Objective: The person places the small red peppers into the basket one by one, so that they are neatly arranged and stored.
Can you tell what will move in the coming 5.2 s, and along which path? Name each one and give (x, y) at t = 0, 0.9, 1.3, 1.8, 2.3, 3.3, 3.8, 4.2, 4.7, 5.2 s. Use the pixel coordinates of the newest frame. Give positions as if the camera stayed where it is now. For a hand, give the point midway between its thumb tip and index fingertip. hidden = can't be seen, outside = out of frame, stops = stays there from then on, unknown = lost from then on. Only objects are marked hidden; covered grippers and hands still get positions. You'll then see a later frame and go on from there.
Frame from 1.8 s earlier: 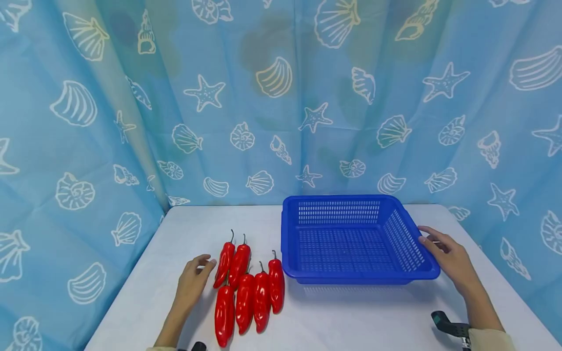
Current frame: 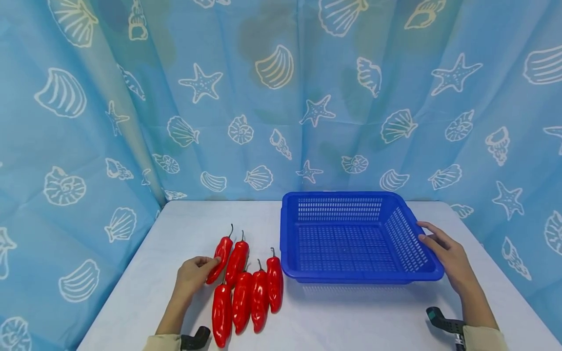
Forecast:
red pepper: (221, 258) (224, 250) (229, 244) (246, 240) (257, 235) (280, 226) (296, 223) (304, 220) (317, 217) (332, 218)
left hand: (223, 259) (227, 249) (233, 243) (247, 240) (260, 234) (281, 224) (296, 221) (304, 218) (316, 217) (331, 218)

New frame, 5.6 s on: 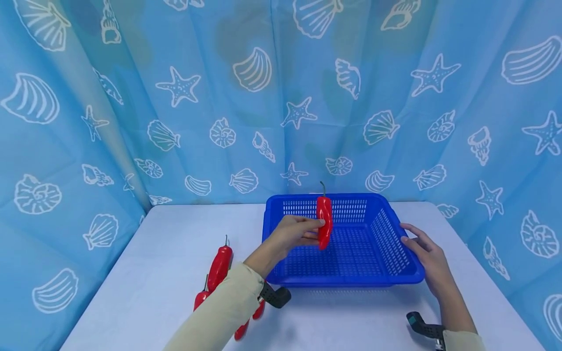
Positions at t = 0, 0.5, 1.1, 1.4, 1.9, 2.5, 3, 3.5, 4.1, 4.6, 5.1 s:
red pepper: (325, 222) (334, 224) (348, 225) (362, 227) (368, 222) (365, 232) (369, 239) (372, 248) stops
left hand: (323, 221) (332, 222) (347, 224) (358, 225) (364, 221) (364, 230) (368, 237) (365, 239) (360, 224) (351, 226) (332, 224)

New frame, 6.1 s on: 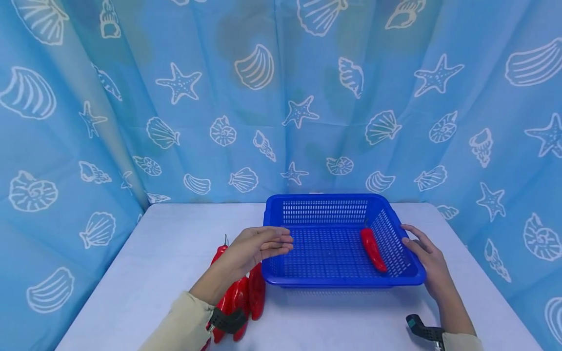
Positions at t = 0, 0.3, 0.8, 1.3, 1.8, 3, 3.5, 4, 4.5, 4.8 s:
red pepper: (201, 317) (201, 317) (201, 317) (201, 317) (201, 317) (201, 317) (201, 322) (197, 321) (197, 313) (204, 302)
left hand: (290, 230) (271, 236) (241, 246) (206, 260) (195, 274) (200, 302) (205, 306) (200, 303) (200, 294) (208, 283)

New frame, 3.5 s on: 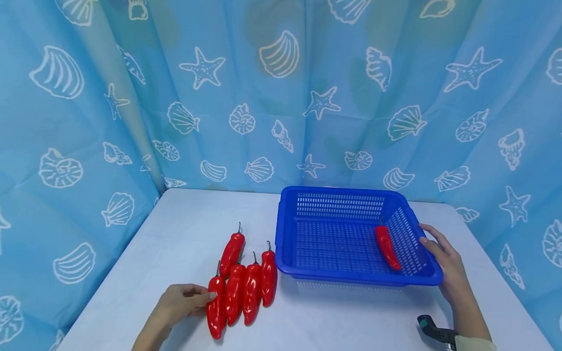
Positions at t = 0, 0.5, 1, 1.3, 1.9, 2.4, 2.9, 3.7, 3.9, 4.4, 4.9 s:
red pepper: (216, 306) (211, 305) (212, 297) (220, 287) (236, 271) (256, 255) (273, 246) (300, 233) (304, 231) (316, 230) (333, 227)
left hand: (218, 292) (214, 289) (214, 280) (222, 270) (238, 251) (255, 239) (272, 232) (296, 219) (301, 217) (313, 216) (331, 215)

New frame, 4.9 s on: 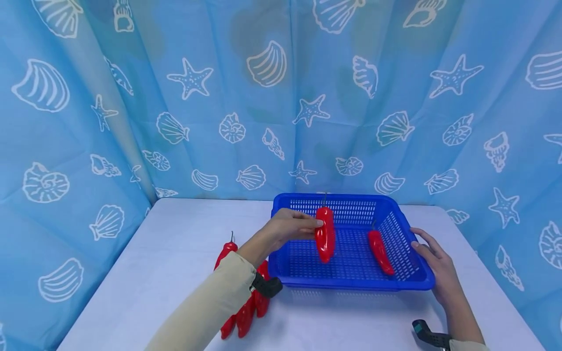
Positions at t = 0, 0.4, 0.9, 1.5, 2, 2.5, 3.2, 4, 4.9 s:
red pepper: (325, 234) (335, 235) (341, 235) (350, 238) (355, 237) (358, 240) (366, 254) stops
left hand: (322, 221) (332, 222) (338, 222) (348, 225) (352, 225) (354, 228) (357, 237) (350, 228) (318, 223)

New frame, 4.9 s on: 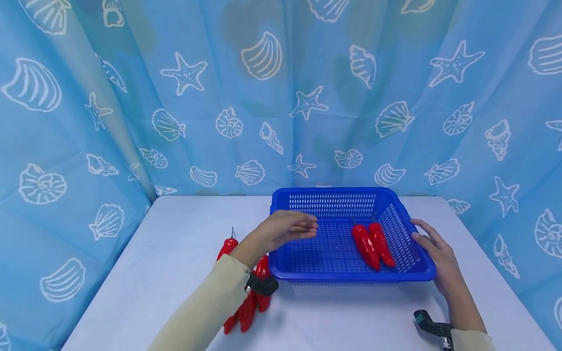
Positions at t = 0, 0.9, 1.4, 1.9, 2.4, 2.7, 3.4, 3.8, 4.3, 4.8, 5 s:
red pepper: (227, 250) (227, 250) (227, 250) (227, 250) (227, 250) (227, 250) (220, 262) (222, 262) (218, 254) (220, 248) (223, 244)
left hand: (317, 218) (281, 216) (256, 221) (227, 232) (216, 237) (216, 243) (225, 249) (229, 253) (224, 247) (226, 240) (229, 237)

